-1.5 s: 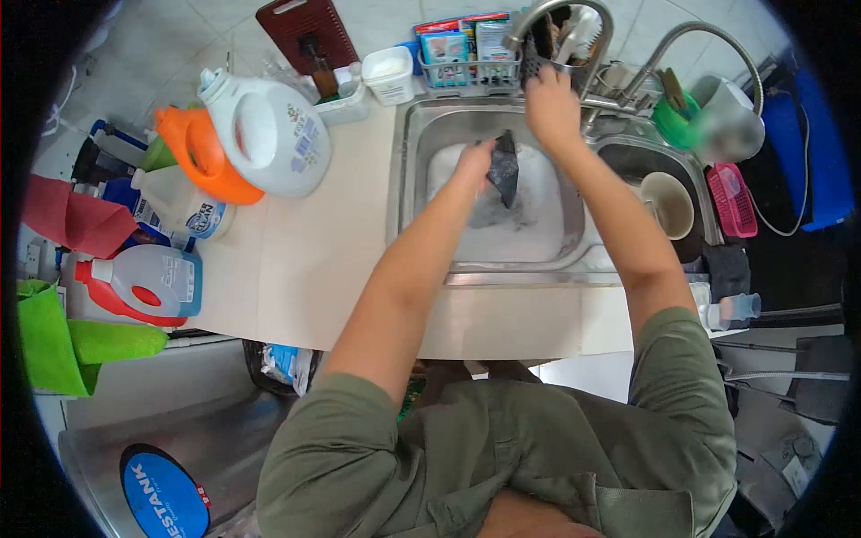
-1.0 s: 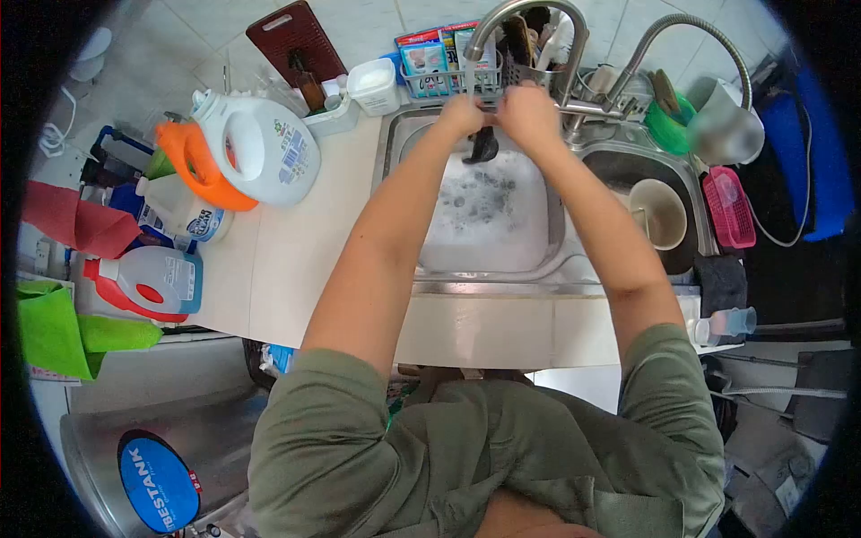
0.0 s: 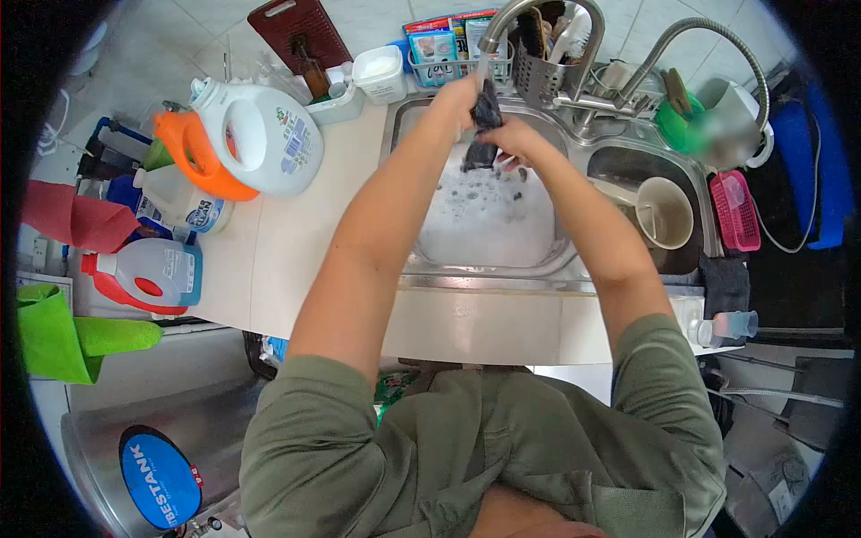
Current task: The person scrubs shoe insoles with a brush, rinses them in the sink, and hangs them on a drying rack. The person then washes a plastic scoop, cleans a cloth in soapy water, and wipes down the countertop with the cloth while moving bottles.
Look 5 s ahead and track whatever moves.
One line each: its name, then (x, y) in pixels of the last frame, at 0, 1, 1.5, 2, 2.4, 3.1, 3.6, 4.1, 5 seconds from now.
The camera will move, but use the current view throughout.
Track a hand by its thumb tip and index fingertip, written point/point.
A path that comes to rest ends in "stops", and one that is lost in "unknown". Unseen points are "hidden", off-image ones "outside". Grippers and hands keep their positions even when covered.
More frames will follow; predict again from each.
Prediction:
black cloth: (483, 128) (498, 139) (504, 144) (503, 137) (488, 120) (493, 203) (485, 183) (388, 203) (313, 296)
left hand: (484, 61)/(493, 85) (496, 100)/(489, 103) (490, 105)/(502, 106) (521, 120)/(523, 115) (507, 100)/(506, 96) (512, 169)/(498, 169) (482, 152)/(484, 156) (392, 181)/(386, 165) (176, 219)/(177, 225)
right hand: (479, 144)/(486, 131) (455, 121)/(459, 126) (452, 107)/(454, 126) (530, 44)/(522, 61) (559, 86)/(557, 79) (470, 194)/(473, 192) (472, 188)/(484, 178) (405, 192)/(409, 186) (320, 334)/(299, 308)

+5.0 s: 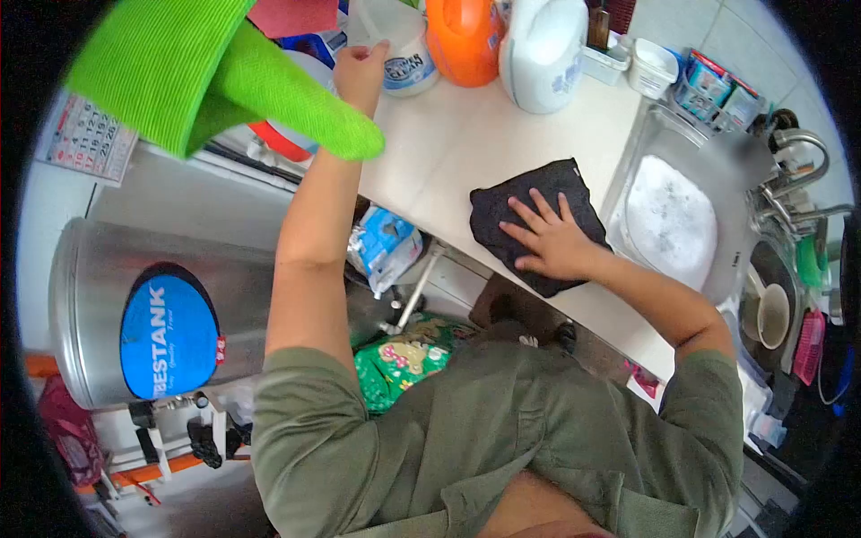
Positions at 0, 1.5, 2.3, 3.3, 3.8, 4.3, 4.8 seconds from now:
black cloth: (535, 222) (489, 127) (436, 183) (567, 108) (624, 170) (645, 269) (727, 221)
large white detergent bottle: (543, 51) (543, 51) (543, 51) (532, 2) (548, 51) stops
orange detergent bottle: (464, 38) (464, 38) (455, 17) (484, 25) stops
metal faucet lever: (767, 199) (767, 199) (767, 199) (767, 199) (767, 199) (767, 199) (784, 205)
left hand: (399, 48)/(385, 58) (367, 7)/(359, 22) (503, 34)/(483, 21) outside (545, 28)/(517, 22) (660, 211)/(659, 184) (736, 221)/(725, 215)
right hand: (520, 264)/(508, 225) (474, 130)/(481, 105) (402, 196)/(397, 178) (531, 91)/(541, 79) (623, 152)/(640, 143) (650, 268)/(648, 258) (779, 192)/(784, 187)

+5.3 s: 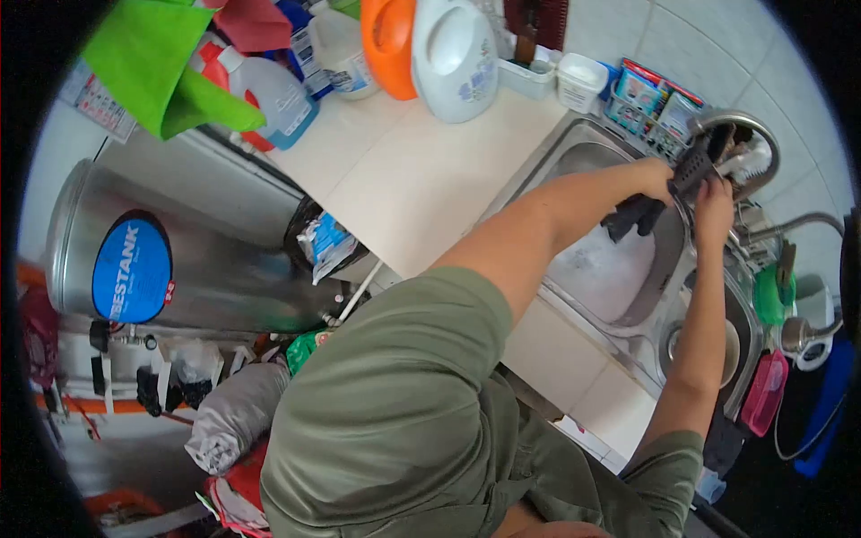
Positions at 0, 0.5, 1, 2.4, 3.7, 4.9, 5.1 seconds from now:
black cloth: (632, 215) (639, 205) (645, 191) (607, 200) (390, 167) (363, 117) (364, 123)
left hand: (668, 204)/(664, 184) (669, 174)/(663, 157) (647, 148)/(659, 167) (622, 177)/(608, 174) (325, 41)/(313, 47) (316, 15)/(314, 30) (317, 20)/(316, 36)
right hand: (706, 182)/(711, 178) (659, 194)/(669, 183) (643, 199)/(653, 177) (655, 198)/(673, 217) (380, 190)/(376, 170) (358, 92)/(379, 77) (360, 109)/(379, 90)

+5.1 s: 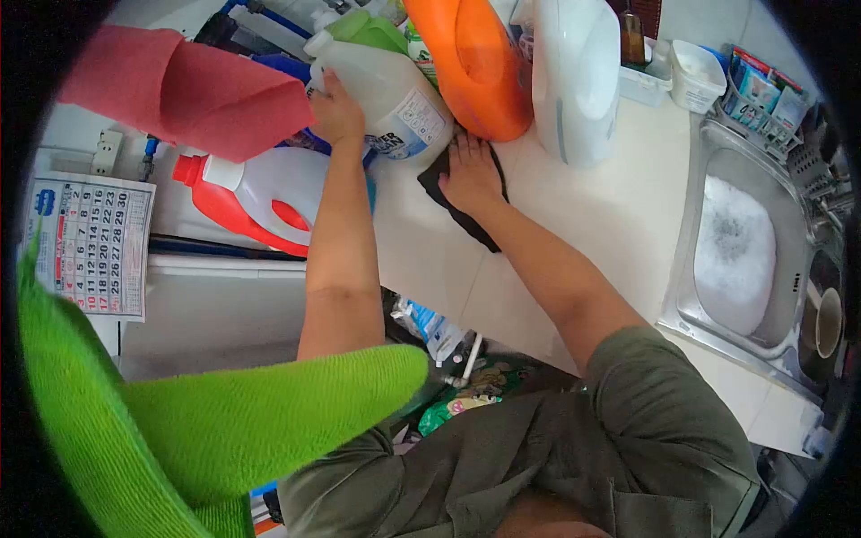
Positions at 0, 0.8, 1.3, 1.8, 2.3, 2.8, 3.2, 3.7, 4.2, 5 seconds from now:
black cloth: (461, 191) (512, 213) (502, 167) (542, 166) (554, 212) (567, 149) (567, 167) stops
orange detergent bottle: (471, 67) (470, 67) (437, 46) (468, 59) (460, 56) stops
small clear water bottle: (526, 40) (526, 40) (526, 40) (526, 40) (526, 50) (525, 35) (507, 172) (504, 215) (495, 213) (742, 100)
blue plastic lid: (720, 61) (720, 61) (720, 61) (720, 61) (720, 61) (720, 61) (714, 52) (705, 41) (696, 29) (704, 56)
left hand: (331, 67)/(337, 91) (460, 47)/(451, 48) (410, 26)/(406, 30) (458, 36)/(445, 38) (553, 63)/(534, 60) (558, 52)/(523, 41) (530, 191)/(507, 167) (530, 239)/(509, 214) (524, 240)/(503, 212) (765, 155)/(731, 83)
right hand: (445, 172)/(459, 138) (482, 222)/(483, 182) (465, 109)/(481, 74) (520, 150)/(545, 115) (520, 146)/(539, 106) (540, 193)/(541, 159) (721, 52)/(722, 55) (724, 52)/(723, 52) (712, 27)/(704, 19) (715, 93)/(701, 71)

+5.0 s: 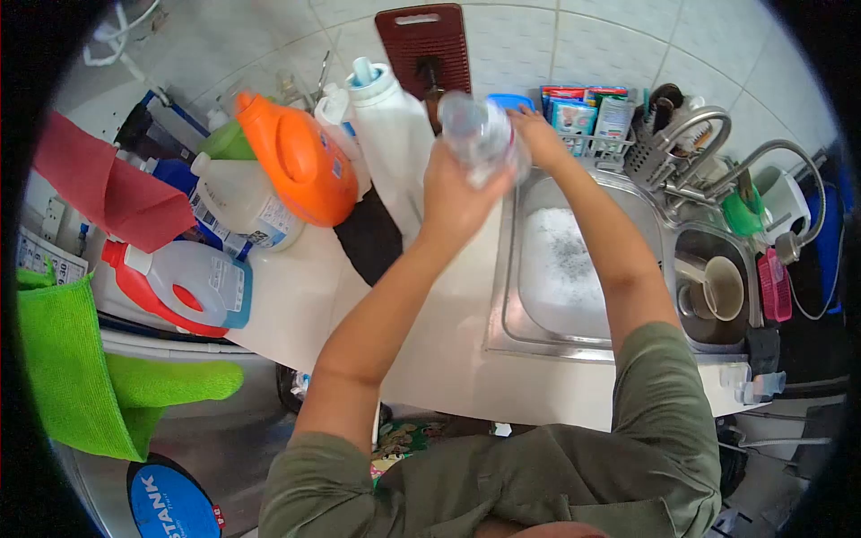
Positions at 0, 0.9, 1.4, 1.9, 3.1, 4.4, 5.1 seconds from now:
black cloth: (370, 238) (363, 248) (371, 238) (480, 217) (617, 296) (611, 208) (610, 222)
large white detergent bottle: (396, 145) (399, 133) (332, 135) (355, 158) (362, 164) stops
small clear water bottle: (482, 137) (511, 77) stops
left hand: (512, 172)/(472, 127) (420, 161)/(379, 155) (275, 69)/(274, 65) (343, 146)/(330, 151) (622, 267)/(620, 278) (614, 170)/(607, 166) (637, 207)/(627, 206)
right hand: (517, 134)/(502, 119) (413, 301)/(400, 284) (350, 217)/(363, 189) (467, 197)/(496, 173) (612, 255)/(623, 258) (609, 219)/(604, 207) (608, 214)/(599, 202)

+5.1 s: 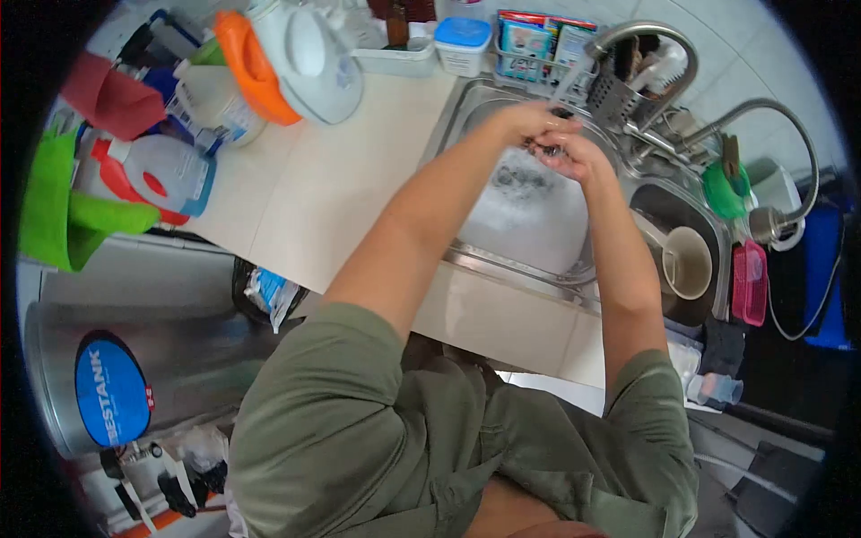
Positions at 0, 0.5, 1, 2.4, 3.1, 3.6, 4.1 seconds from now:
black cloth: (552, 145) (527, 154) (504, 162) (289, 208) (226, 207) (256, 139) (306, 158)
translucent white cleaner jug: (219, 105) (219, 105) (219, 105) (213, 106) (215, 100) (211, 85) (222, 94)
left hand: (577, 128)/(572, 130) (558, 111)/(553, 102) (513, 119)/(503, 129) (202, 108)/(191, 114) (189, 69)/(190, 76) (175, 61)/(183, 58) (197, 73)/(199, 84)
right hand: (544, 131)/(539, 121) (523, 126)/(522, 131) (573, 134)/(594, 149) (302, 218)/(284, 208) (224, 224)/(213, 203) (262, 136)/(260, 121) (288, 172)/(297, 144)

